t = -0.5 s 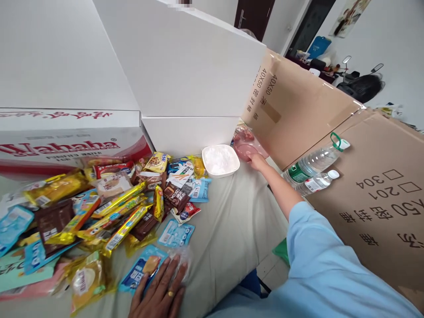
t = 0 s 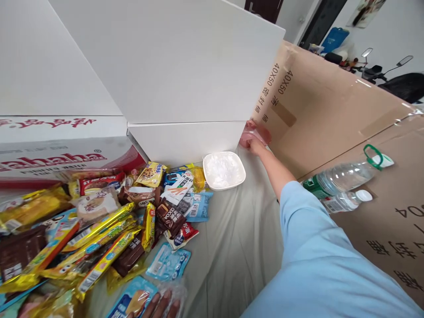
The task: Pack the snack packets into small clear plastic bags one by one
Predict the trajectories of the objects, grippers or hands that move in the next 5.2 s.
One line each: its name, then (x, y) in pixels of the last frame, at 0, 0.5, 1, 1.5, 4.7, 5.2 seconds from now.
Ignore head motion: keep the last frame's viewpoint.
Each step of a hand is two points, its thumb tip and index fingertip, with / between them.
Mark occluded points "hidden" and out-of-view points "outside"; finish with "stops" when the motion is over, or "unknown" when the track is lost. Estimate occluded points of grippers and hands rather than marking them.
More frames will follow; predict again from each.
white paper bowl with blue print: outside outside outside outside hidden (247, 138)
crumpled wad of whitish plastic bags: outside outside outside outside (210, 171) (210, 171)

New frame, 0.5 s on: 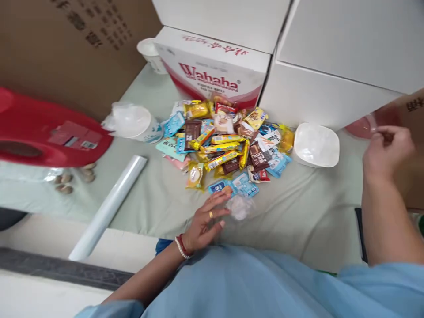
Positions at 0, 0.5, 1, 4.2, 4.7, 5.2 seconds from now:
white paper bowl with blue print: (141, 125) (140, 125) (210, 198) hidden (385, 117) (385, 117)
white paper bowl with green print: (152, 54) (152, 54) (152, 54) (146, 57) (191, 181) (222, 231)
crumpled wad of whitish plastic bags: (125, 118) (128, 116) (207, 196) (309, 136) stops
crumpled wad of thin plastic bags: hidden hidden hidden hidden (196, 182) (222, 226)
left hand: (224, 221)/(233, 212) (143, 140)/(137, 126) (189, 229)/(203, 230) (151, 64)/(152, 62) (169, 210)/(188, 207) (212, 248)/(221, 247)
right hand: (327, 159)/(324, 154) (304, 234)/(302, 227) (209, 222)/(199, 209) unknown

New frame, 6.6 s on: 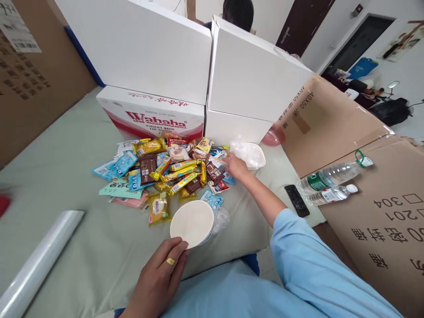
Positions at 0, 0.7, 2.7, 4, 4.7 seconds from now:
clear plastic bag: (221, 219) (221, 219) (221, 219) (212, 236) (202, 231)
white paper bowl with green print: (193, 223) (182, 226) (274, 136) stops
left hand: (182, 254)/(189, 247) (180, 249)/(184, 244) (142, 275)/(145, 262) (193, 262)/(184, 240) (200, 238)/(197, 240)
right hand: (226, 166)/(223, 161) (244, 149)/(244, 145) (253, 173)/(250, 173) (227, 221)/(233, 222) (209, 237)/(212, 231)

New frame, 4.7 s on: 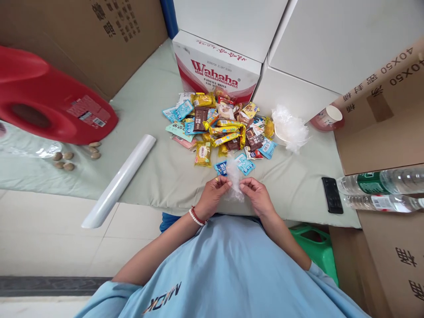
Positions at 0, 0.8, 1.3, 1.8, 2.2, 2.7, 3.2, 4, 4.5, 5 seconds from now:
clear plastic bag: (233, 180) (239, 176) (213, 182) (210, 189) (207, 188) (205, 189) (205, 188) (203, 190) (197, 191) (211, 192)
left hand: (233, 183)/(228, 185) (225, 190)/(222, 189) (204, 193)/(198, 191) (201, 201)/(195, 201) (197, 202)/(190, 202) (196, 203)/(190, 204) (197, 203)/(192, 205) (195, 204)/(188, 206) (190, 210)/(181, 211) (201, 200)/(183, 209)
right hand: (240, 186)/(241, 184) (262, 174)/(260, 175) (302, 141)/(299, 137) unknown

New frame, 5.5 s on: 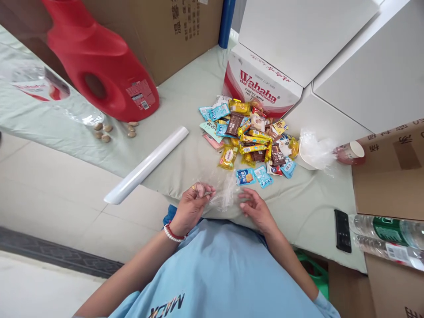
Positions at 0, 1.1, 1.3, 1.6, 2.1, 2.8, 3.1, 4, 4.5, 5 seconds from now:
clear plastic bag: (224, 192) (220, 184) (232, 191) (240, 203) (250, 212) (254, 209) (256, 210) (255, 212) (244, 218) (244, 218)
brown chocolate snack packet with white lettering: (278, 155) (278, 155) (278, 155) (278, 155) (278, 155) (278, 155) (278, 155) (278, 155) (278, 155) (285, 166)
left hand: (214, 197)/(201, 199) (200, 176)/(194, 179) (195, 186)/(188, 184) (195, 201)/(187, 194) (230, 191)/(227, 194) (229, 197)/(233, 188) (224, 200)/(228, 196) (242, 204)/(247, 196) (228, 202)/(233, 186) (228, 204)/(233, 185)
right hand: (239, 204)/(241, 191) (245, 177)/(241, 176) (267, 201)/(260, 203) (268, 219)/(261, 221) (277, 226)/(271, 231) (283, 220)/(277, 225) (291, 223)/(283, 220) (261, 193)/(263, 179) (285, 193)/(282, 189) (290, 172)/(289, 171)

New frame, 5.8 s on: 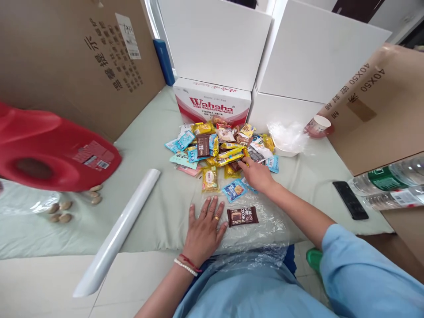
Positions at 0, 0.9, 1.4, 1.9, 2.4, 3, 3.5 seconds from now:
brown chocolate snack packet with white lettering: (242, 216) (242, 216) (246, 220) (243, 208) (253, 207) (239, 220) (240, 217)
dark brown snack packet: (237, 164) (237, 215) (244, 217) (241, 206) (251, 204) (237, 218) (239, 214)
right hand: (245, 173)/(240, 169) (245, 226)/(239, 213) (250, 225)/(246, 220) (243, 215)/(244, 201) (255, 215)/(250, 202) (243, 228)/(240, 213) (247, 223)/(242, 209)

